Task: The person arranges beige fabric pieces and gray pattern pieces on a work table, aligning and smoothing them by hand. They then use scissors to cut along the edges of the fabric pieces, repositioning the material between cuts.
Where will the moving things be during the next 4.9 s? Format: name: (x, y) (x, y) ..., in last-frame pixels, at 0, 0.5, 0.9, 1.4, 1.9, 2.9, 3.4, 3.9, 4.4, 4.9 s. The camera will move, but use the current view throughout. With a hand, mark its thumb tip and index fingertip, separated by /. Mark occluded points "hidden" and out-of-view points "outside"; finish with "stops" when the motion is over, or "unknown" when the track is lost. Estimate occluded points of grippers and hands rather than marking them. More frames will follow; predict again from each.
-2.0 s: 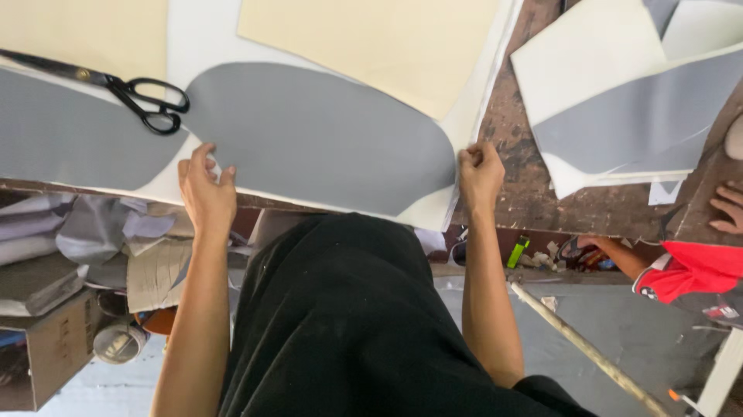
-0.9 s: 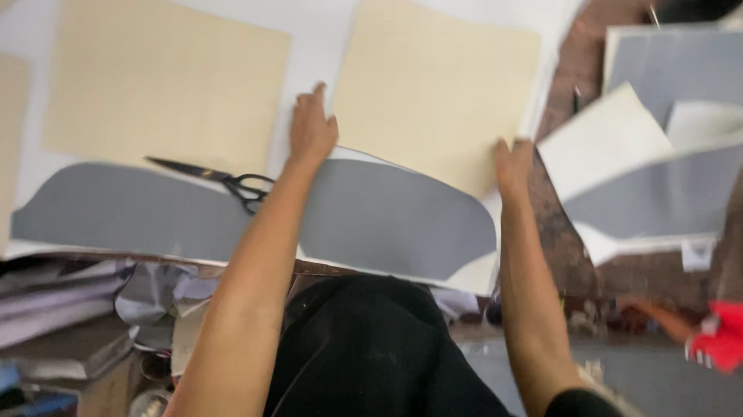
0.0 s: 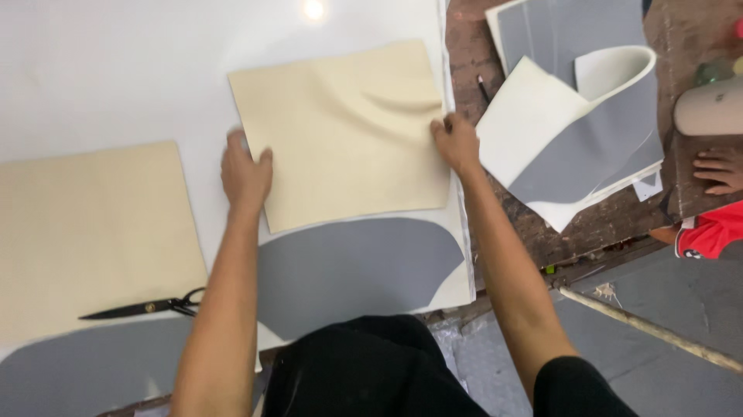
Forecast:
left hand: (271, 144)/(240, 120) (268, 127)/(254, 89) (291, 193)/(271, 162) (267, 199)/(255, 177) (357, 222)/(370, 195) (413, 128)/(410, 92) (436, 192)/(425, 167) (424, 209)/(414, 188) (412, 211)/(408, 193) (441, 199)/(439, 181)
right hand: (428, 113)/(441, 115) (427, 104)/(438, 98) (434, 177)/(446, 162) (448, 195)/(460, 183) (414, 248)/(432, 224) (416, 259)/(427, 231) (483, 239)/(477, 226) (649, 159)/(685, 146) (653, 108)/(666, 100) (642, 117)/(655, 116)

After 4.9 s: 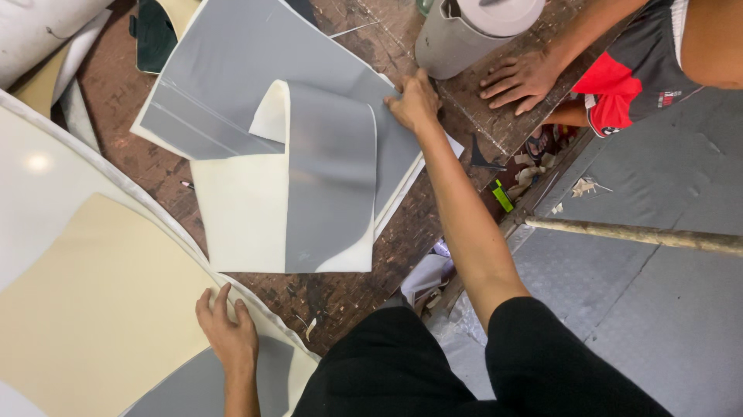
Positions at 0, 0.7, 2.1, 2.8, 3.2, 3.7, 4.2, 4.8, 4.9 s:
gray pointed fabric strip with pale backing: hidden hidden outside (143, 332) (158, 319) stops
left hand: (239, 303)/(229, 286) (251, 305)/(239, 287) outside outside outside outside outside outside outside
right hand: (385, 97)/(398, 88) (372, 85)/(384, 66) outside (144, 347)/(116, 326) outside outside outside outside outside

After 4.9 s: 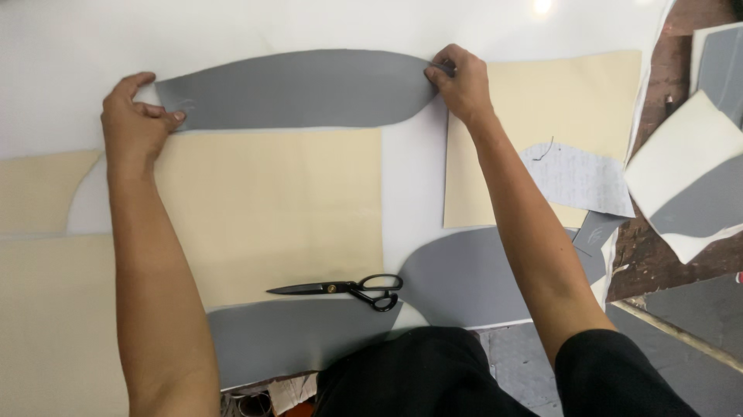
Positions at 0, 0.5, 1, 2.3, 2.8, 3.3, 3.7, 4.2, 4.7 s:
left hand: (188, 113)/(152, 59) (162, 95)/(112, 52) (279, 85)/(255, 45) (269, 144)/(251, 111) (312, 192)/(302, 164) (181, 98)/(150, 100) (181, 102)/(173, 115) (170, 150)/(158, 135) (303, 281)/(304, 270)
right hand: (426, 64)/(434, 59) (439, 69)/(441, 38) (409, 92)/(451, 59) (423, 184)/(424, 168) (509, 195)/(516, 183) (406, 81)/(413, 92) (414, 90)/(419, 109) (473, 131)/(479, 127) (503, 184)/(527, 153)

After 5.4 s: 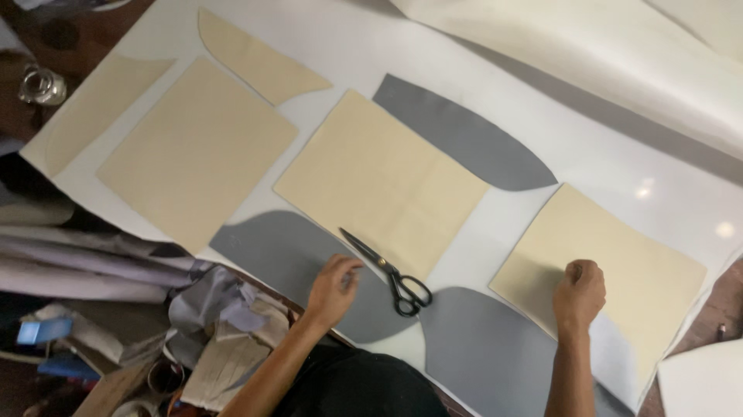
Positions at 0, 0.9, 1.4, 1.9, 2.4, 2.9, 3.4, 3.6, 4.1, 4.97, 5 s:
gray pointed fabric strip with pale backing: (609, 353) (415, 167) (417, 211) (361, 82) (301, 57) (302, 58) (363, 68) stops
left hand: (358, 275)/(364, 263) (349, 166)/(340, 121) (354, 155)/(350, 146) (269, 37)/(260, 17) (231, 7)/outside outside (291, 68)/(296, 49) (285, 61)/(289, 41) (315, 231)/(334, 211) (338, 297)/(342, 266) (337, 294)/(338, 262)
right hand: (573, 268)/(572, 266) (469, 167)/(482, 166) (493, 221)/(498, 220) (454, 118)/(455, 122) (377, 76)/(379, 79) (378, 82)/(383, 85) (344, 181)/(352, 163) (296, 249)/(312, 219) (340, 284)/(367, 263) (406, 304)/(407, 280) (406, 305)/(406, 280)

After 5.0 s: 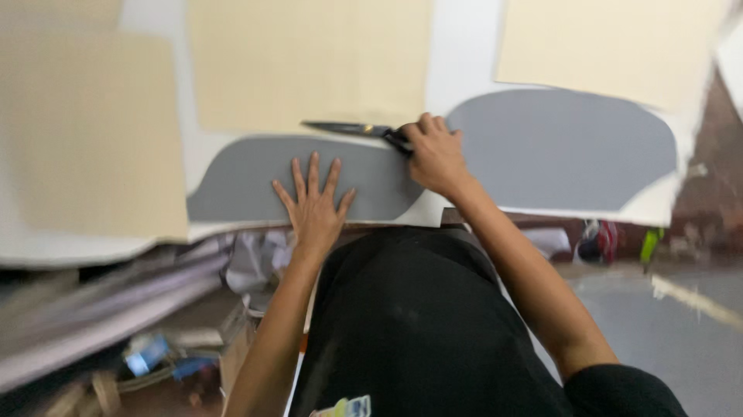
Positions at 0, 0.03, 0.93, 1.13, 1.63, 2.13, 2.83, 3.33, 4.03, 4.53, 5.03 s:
black scissors: (378, 131) (377, 130) (510, 165) (526, 127) (505, 137) stops
large beige rectangular fabric piece: (93, 133) (93, 133) (93, 133) (93, 133) (93, 133) (93, 133) (101, 137) (88, 129) (121, 129) (122, 141) (122, 141)
left hand: (351, 192)/(335, 161) (347, 190)/(328, 160) (297, 185)/(279, 160) (244, 193)/(229, 171) (187, 251)/(172, 242) (123, 248)/(116, 246) (51, 185)/(33, 189) (33, 179)/(31, 188) (48, 183)/(30, 173) (143, 177)/(131, 145) (191, 190)/(183, 159)
right hand: (418, 157)/(406, 133) (419, 158)/(405, 133) (520, 189)/(510, 186) (521, 158)/(527, 154) (467, 135)/(474, 127) (289, 155)/(281, 157) (114, 81)/(113, 48) (61, 38)/(72, 17) (127, 29)/outside (189, 180)/(180, 143) (248, 194)/(249, 166)

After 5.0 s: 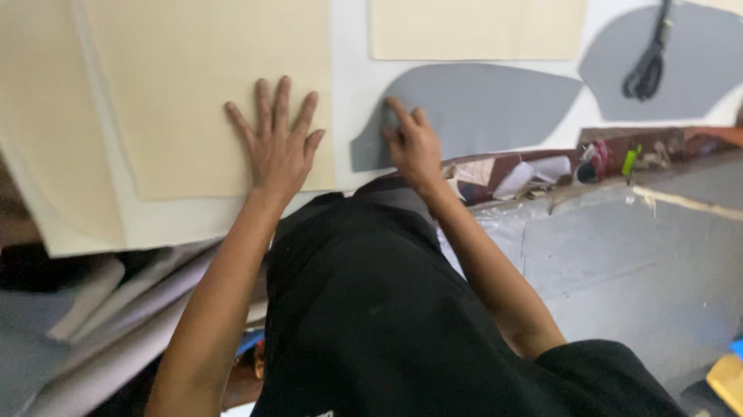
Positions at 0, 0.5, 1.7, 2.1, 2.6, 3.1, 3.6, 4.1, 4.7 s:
black scissors: (658, 44) (658, 44) (658, 44) (662, 42) (645, 43) (601, 143) (549, 203) (542, 181) (565, 152)
left hand: (322, 134)/(313, 97) (398, 111)/(400, 77) (346, 112)/(333, 102) (488, 113)/(494, 77) (363, 159)/(338, 136) (522, 111)/(536, 85) (523, 113)/(533, 91) stops
right hand: (386, 132)/(391, 99) (460, 159)/(468, 138) (550, 99)/(555, 101) (623, 79)/(646, 58) (607, 78)/(626, 66) (574, 182)/(563, 184) (542, 244)/(506, 237) (524, 220)/(507, 212) (543, 191)/(529, 181)

